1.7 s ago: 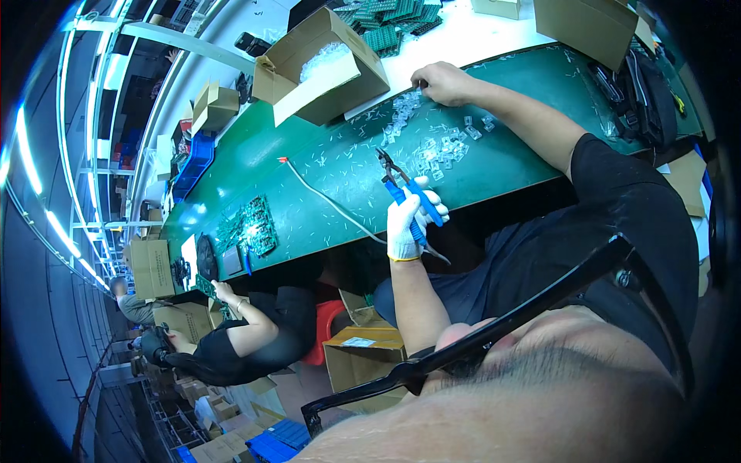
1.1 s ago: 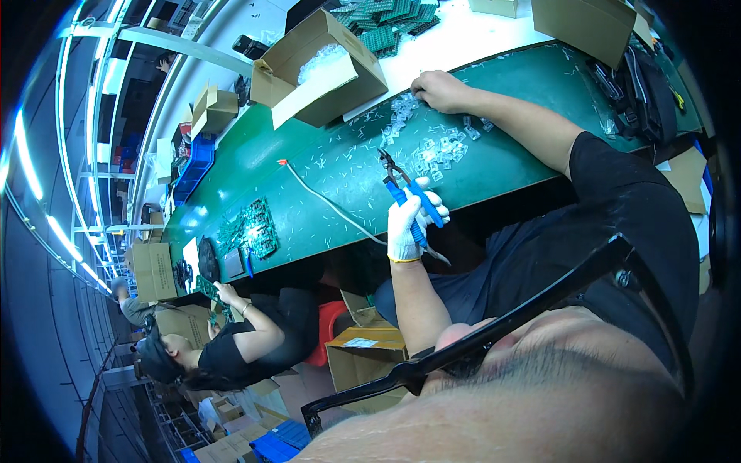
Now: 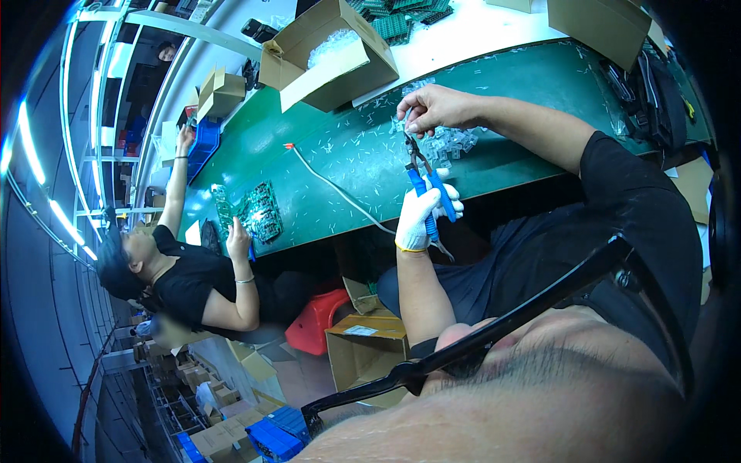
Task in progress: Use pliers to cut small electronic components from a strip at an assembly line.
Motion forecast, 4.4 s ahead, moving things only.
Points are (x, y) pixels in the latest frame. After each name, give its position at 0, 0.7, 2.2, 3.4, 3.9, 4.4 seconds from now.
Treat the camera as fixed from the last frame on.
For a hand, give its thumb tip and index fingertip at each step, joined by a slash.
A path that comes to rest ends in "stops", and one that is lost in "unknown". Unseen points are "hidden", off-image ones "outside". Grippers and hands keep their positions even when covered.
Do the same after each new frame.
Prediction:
blue-handled cutting pliers: (421, 171) (406, 175) (411, 173) (413, 174) (411, 173) (421, 170)
small clear plastic component: hidden hidden (419, 83) (404, 106) hidden hidden
left hand: (432, 190)/(444, 173) (422, 184)/(426, 171) (423, 185)/(434, 171) (430, 186)/(435, 175) (426, 185)/(433, 172) (428, 188)/(443, 173)
right hand: (410, 129)/(405, 123) (408, 124)/(399, 114) (433, 92)/(416, 81) (424, 130)/(397, 109) (433, 104)/(423, 101) (417, 123)/(416, 120)

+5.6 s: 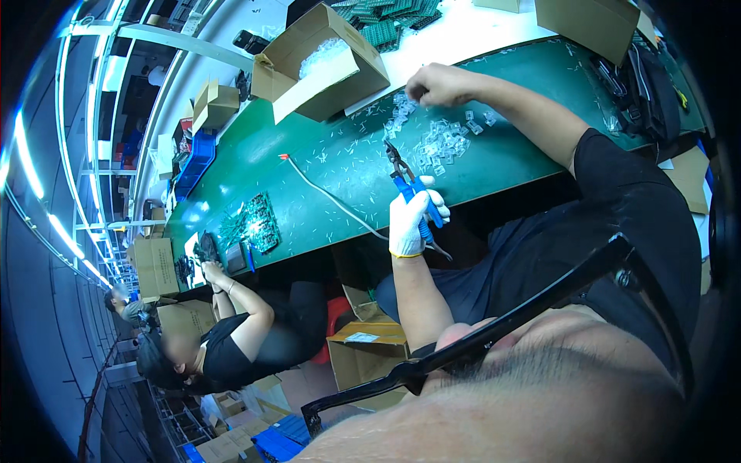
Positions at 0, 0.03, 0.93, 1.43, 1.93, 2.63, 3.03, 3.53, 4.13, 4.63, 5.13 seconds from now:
right hand: (430, 106)/(416, 101) (427, 96)/(414, 91) (437, 95)/(429, 98) (432, 108)/(425, 103) (407, 123)/(395, 112) (407, 139)/(396, 127) (407, 135)/(396, 123) (426, 115)/(415, 110) (424, 97)/(418, 94) (402, 123)/(394, 120) (407, 129)/(395, 133)

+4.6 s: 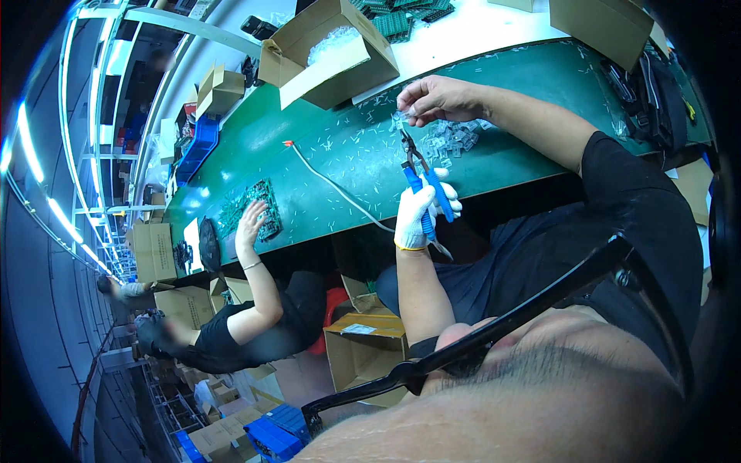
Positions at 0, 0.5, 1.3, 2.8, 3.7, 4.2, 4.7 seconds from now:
small clear plastic component: hidden hidden hidden (412, 105) (400, 124) hidden hidden
right hand: (410, 114)/(402, 111) (414, 121)/(402, 124) (411, 133)/(412, 126) (416, 103)/(419, 104) (405, 127)/(407, 128) (428, 107)/(425, 103) (428, 94)/(423, 88)

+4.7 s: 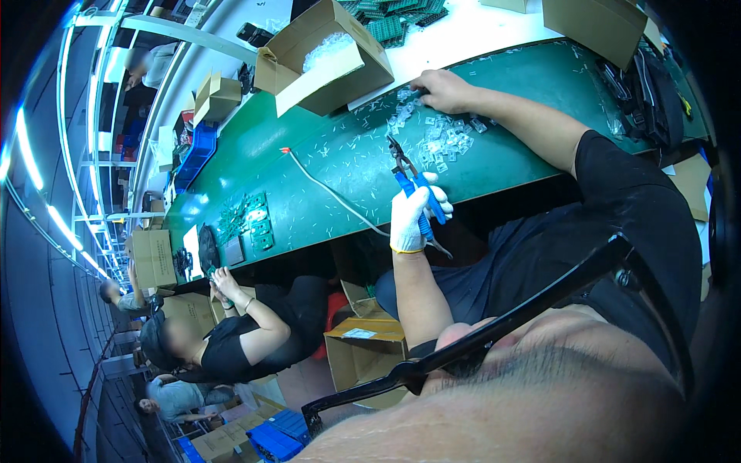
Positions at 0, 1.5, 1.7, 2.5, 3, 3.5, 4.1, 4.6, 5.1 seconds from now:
small clear plastic component: hidden hidden hidden hidden (412, 85) (394, 124) (402, 130) stops
right hand: (422, 99)/(416, 93) (413, 140)/(411, 134) (414, 137)/(412, 130) (419, 98)/(409, 88) (416, 86)/(413, 83) (398, 124)/(390, 125) (409, 138)/(414, 135) stops

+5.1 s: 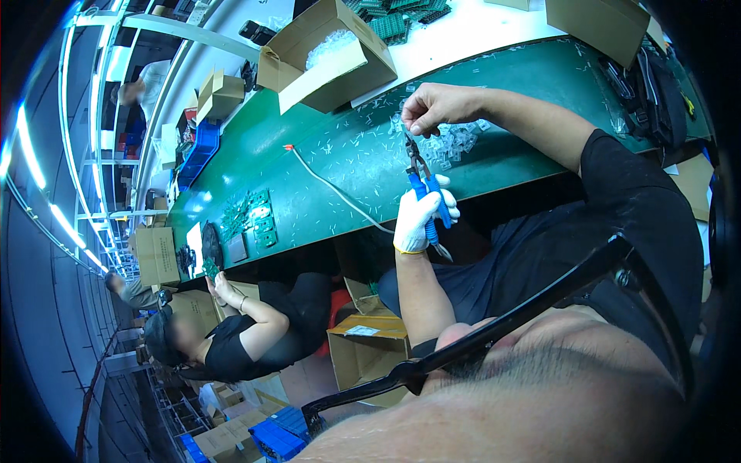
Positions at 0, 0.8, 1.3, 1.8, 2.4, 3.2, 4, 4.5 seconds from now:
blue-handled cutting pliers: (421, 174) (405, 176) (410, 175) (413, 171) (414, 172) (413, 176) (407, 173) (408, 173)
small clear plastic component: hidden hidden hidden (407, 112) (398, 126) (400, 131) hidden hidden
left hand: (435, 194)/(443, 180) (420, 184)/(427, 175) (425, 185)/(432, 174) (425, 187)/(437, 176) (424, 192)/(438, 177) (430, 188)/(435, 181) (420, 186)/(431, 174) (421, 186)/(432, 174)
right hand: (412, 136)/(418, 132) (435, 122)/(430, 117) (429, 96)/(423, 90) (414, 112)/(408, 110) (406, 131)/(408, 131) (404, 133)/(409, 134) (431, 105)/(426, 98) (426, 99)/(419, 91)

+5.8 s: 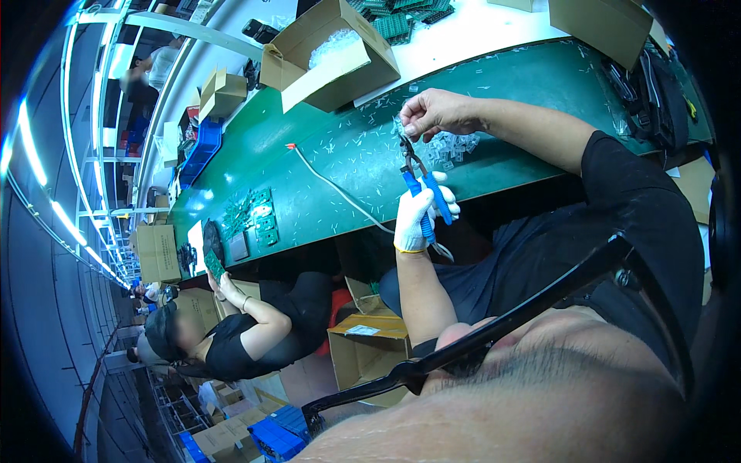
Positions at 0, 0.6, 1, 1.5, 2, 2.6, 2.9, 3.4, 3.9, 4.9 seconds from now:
right hand: (407, 133)/(407, 128) (406, 138)/(408, 130) (408, 134)/(411, 125) (438, 134)/(432, 119) (429, 98)/(422, 93) (410, 124)/(397, 106) (410, 135)/(400, 117) (411, 132)/(402, 117) (434, 113)/(425, 103) (410, 119)/(404, 116)

